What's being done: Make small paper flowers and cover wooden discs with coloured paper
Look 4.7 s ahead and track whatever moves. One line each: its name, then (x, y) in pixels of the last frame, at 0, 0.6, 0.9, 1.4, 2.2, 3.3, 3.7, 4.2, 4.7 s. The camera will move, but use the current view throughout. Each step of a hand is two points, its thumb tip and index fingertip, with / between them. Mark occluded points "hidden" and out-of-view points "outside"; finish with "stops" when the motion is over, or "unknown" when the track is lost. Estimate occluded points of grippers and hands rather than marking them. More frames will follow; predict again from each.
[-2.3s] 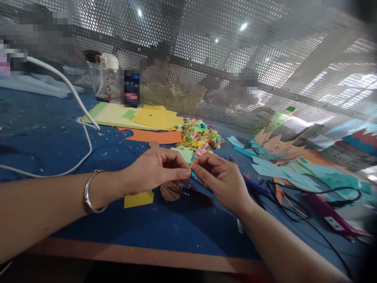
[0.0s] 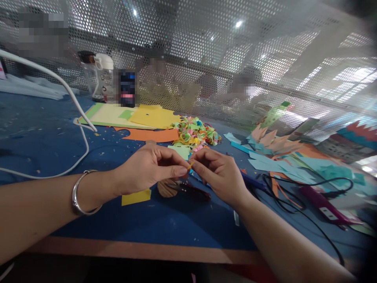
thin yellow paper strip: (190, 167) (185, 164) (186, 162) (184, 162) (185, 161) (177, 160) (184, 162) stops
left hand: (190, 173)/(190, 172) (186, 171)/(181, 172) (187, 169)/(180, 169) (183, 170)/(179, 171) (182, 170)/(178, 171) (183, 173)/(179, 161) (187, 172)/(180, 164) (185, 171)/(178, 165) (184, 170)/(178, 165)

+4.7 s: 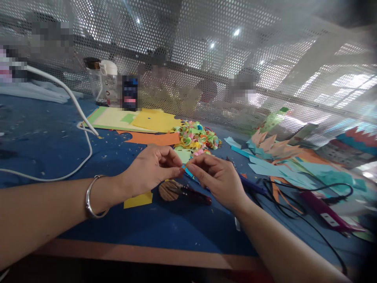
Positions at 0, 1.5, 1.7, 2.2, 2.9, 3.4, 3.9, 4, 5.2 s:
thin yellow paper strip: (184, 167) (177, 155) (177, 156) (176, 157) (181, 175) (177, 181) stops
slim paper quilling tool: hidden hidden hidden (210, 170) (202, 177) (200, 179) stops
left hand: (186, 174)/(179, 169) (183, 156)/(176, 152) (183, 157)/(176, 153) (181, 158)/(176, 155) (188, 174)/(181, 170) (192, 166)/(177, 177) (188, 178)/(180, 181) (185, 177)/(179, 182) (184, 178)/(178, 179)
right hand: (187, 166)/(187, 170) (200, 181)/(198, 184) (201, 181)/(200, 185) (199, 170)/(202, 175) (192, 178)/(193, 182) (192, 181)/(191, 187) stops

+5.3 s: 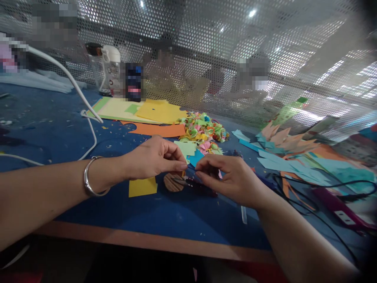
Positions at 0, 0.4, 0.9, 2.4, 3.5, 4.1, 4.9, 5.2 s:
thin yellow paper strip: (184, 173) (183, 170) (184, 169) (183, 167) (185, 166) (184, 167) (177, 155) (180, 157)
left hand: (189, 168)/(183, 169) (190, 168)/(183, 169) (190, 165)/(183, 169) (190, 162)/(188, 149) (186, 171)/(187, 162) (183, 168)/(182, 165) (179, 156)/(178, 149) (180, 162)/(183, 148)
right hand: (197, 175)/(197, 178) (196, 172)/(196, 178) (198, 171)/(198, 176) (196, 171)/(198, 179) (195, 172)/(196, 180) (196, 171)/(198, 180) (197, 172)/(199, 178) (196, 166)/(196, 170)

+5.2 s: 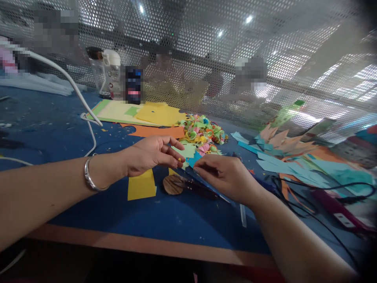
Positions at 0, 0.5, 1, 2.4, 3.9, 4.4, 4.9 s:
thin yellow paper strip: (180, 160) (187, 165) (186, 166) (188, 164) stops
left hand: (180, 164)/(182, 150) (188, 169)/(187, 151) (186, 173)/(189, 148) (191, 168)/(186, 150) (190, 169)/(187, 159) (193, 174)/(189, 162) (195, 170)/(189, 158)
right hand: (196, 169)/(196, 173) (193, 167)/(190, 167) (190, 168)/(186, 165) (191, 165)/(188, 164) (193, 166)/(190, 164) (192, 167)/(188, 168) (194, 166)/(190, 166)

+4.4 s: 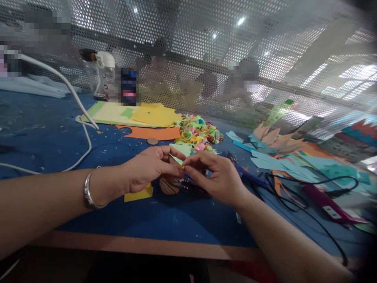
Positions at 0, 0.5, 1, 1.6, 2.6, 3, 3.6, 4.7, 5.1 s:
thin yellow paper strip: (183, 166) (185, 164) (185, 162) (187, 159) (186, 160) (190, 156) (188, 158) (187, 159) hidden
small orange paper flower with green base: hidden hidden hidden hidden hidden hidden (156, 159) (174, 154) (179, 161)
left hand: (188, 174)/(185, 161) (190, 170)/(185, 158) (189, 167)/(185, 154) (189, 163)/(184, 151) (187, 162)/(184, 149) (179, 156)/(172, 144) (165, 152)/(167, 145) (172, 154)/(178, 136) (177, 162)/(189, 139)
right hand: (187, 167)/(183, 168) (189, 166)/(186, 166) (189, 163)/(186, 163) (192, 162)/(188, 162) (191, 162)/(187, 161) (193, 158)/(191, 158) (192, 162)/(189, 162) (191, 162)/(188, 163) (186, 164)/(184, 164)

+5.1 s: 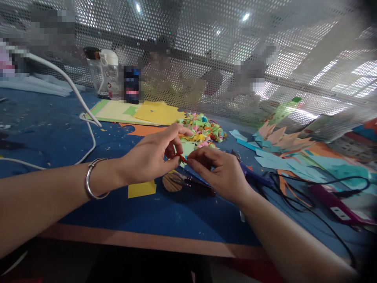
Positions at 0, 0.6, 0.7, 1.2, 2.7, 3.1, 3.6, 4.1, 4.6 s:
small orange paper flower with green base: (183, 159) (184, 163) (184, 163) (186, 163) (185, 161) (184, 164) (186, 163) (181, 178) (182, 176)
left hand: (181, 160)/(192, 137) (178, 165)/(201, 145) (179, 166)/(203, 145) (186, 170)/(199, 141) (183, 164)/(191, 146) (182, 163)/(190, 146) (187, 159)/(185, 150) (177, 175)/(186, 162) (185, 167)/(188, 155)
right hand: (189, 161)/(188, 162) (190, 164)/(187, 165) (192, 165)/(188, 166) (191, 163)/(188, 165) (192, 164)/(188, 165) (191, 165)/(188, 167) (193, 166)/(188, 169) (187, 178)/(181, 172) (188, 176)/(185, 175)

